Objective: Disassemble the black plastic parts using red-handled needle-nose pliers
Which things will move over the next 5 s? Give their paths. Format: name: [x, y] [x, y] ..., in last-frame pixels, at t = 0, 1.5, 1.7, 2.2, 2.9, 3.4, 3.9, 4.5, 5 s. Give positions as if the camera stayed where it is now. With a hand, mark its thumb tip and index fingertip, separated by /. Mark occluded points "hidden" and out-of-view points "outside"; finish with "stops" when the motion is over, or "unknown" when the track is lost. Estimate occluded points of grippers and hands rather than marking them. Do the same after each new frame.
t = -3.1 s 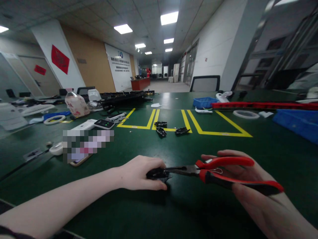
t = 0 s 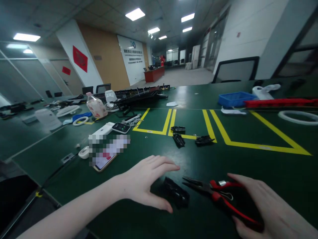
red-handled needle-nose pliers: [221, 195] [234, 189] [238, 189] [242, 201] [235, 202] [233, 204] [233, 206] [236, 204] [235, 207]
black plastic part: [176, 192] [190, 191] [186, 189] [188, 193] [188, 196] [190, 197] [190, 197] [189, 194] [191, 198]
left hand: [175, 213]/[182, 168] [188, 196]/[189, 187] [185, 194]/[189, 188] [195, 204]/[193, 191] [202, 215]/[198, 194] [203, 213]/[198, 194] [203, 214]/[196, 201] [201, 210]/[195, 196] [204, 218]/[199, 195]
right hand: [232, 214]/[224, 176] [234, 190]/[224, 174] [236, 189]/[226, 174] [226, 198]/[221, 179] [230, 201]/[229, 196] [227, 204]/[225, 197] [231, 204]/[226, 197] [231, 204]/[228, 196] [230, 207]/[227, 199]

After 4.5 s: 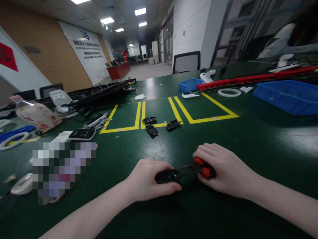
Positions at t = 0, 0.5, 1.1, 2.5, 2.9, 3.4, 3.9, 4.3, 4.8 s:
red-handled needle-nose pliers: [204, 169] [203, 172] [204, 174] [203, 172] [204, 173] [204, 173] [204, 174] [204, 174] [206, 179]
black plastic part: [167, 177] [169, 181] [170, 182] [170, 175] [170, 179] [170, 178] [170, 178] [170, 181] [168, 184]
left hand: [179, 188]/[173, 177] [183, 194]/[176, 175] [184, 198]/[175, 176] [185, 190]/[174, 167] [183, 196]/[175, 172] [184, 195]/[175, 169] [182, 196]/[175, 170] [183, 202]/[180, 176] [182, 214]/[184, 166]
right hand: [201, 170]/[197, 165] [200, 173]/[197, 168] [202, 174]/[197, 170] [199, 174]/[200, 172] [200, 176]/[201, 175] [200, 176]/[200, 174] [201, 176]/[202, 175] [200, 177]/[200, 175] [201, 181]/[200, 177]

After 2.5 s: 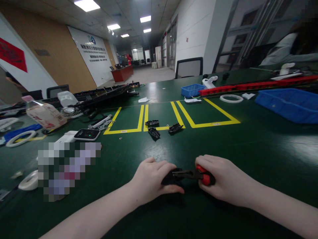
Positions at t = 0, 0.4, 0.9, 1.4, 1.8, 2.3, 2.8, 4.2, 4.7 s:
red-handled needle-nose pliers: [205, 176] [205, 177] [205, 177] [206, 178] [205, 178] [207, 183] [208, 175] [205, 179] [204, 178]
black plastic part: [172, 178] [172, 181] [172, 180] [172, 181] [171, 184] [170, 186] [171, 172] [171, 177] [172, 178]
left hand: [186, 193]/[175, 170] [184, 199]/[177, 175] [185, 198]/[176, 172] [184, 199]/[177, 173] [184, 204]/[182, 179] [183, 216]/[186, 169] [178, 187]/[173, 157] [184, 196]/[181, 155] [185, 200]/[183, 156]
right hand: [200, 178]/[202, 176] [201, 180]/[202, 179] [201, 180]/[202, 178] [202, 180]/[203, 179] [201, 181]/[201, 179] [202, 185]/[201, 181] [203, 176]/[204, 175] [202, 179]/[200, 177] [201, 178]/[197, 172]

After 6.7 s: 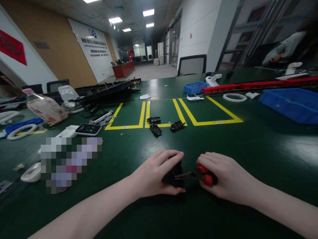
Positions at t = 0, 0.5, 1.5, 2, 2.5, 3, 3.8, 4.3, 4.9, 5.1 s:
left hand: [185, 194]/[185, 154] [186, 198]/[184, 156] [186, 200]/[184, 157] [184, 194]/[185, 155] [187, 203]/[185, 164] [184, 194]/[185, 157] [185, 202]/[184, 165] [182, 187]/[184, 154] [187, 201]/[185, 160] [187, 195]/[183, 162]

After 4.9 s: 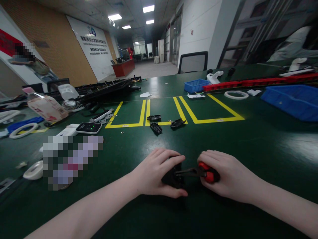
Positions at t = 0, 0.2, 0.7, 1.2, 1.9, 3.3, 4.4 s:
left hand: [187, 198]/[185, 158] [187, 192]/[183, 159] [187, 195]/[184, 159] [187, 199]/[184, 161] [184, 191]/[186, 157] [185, 208]/[182, 169] [184, 199]/[187, 161]

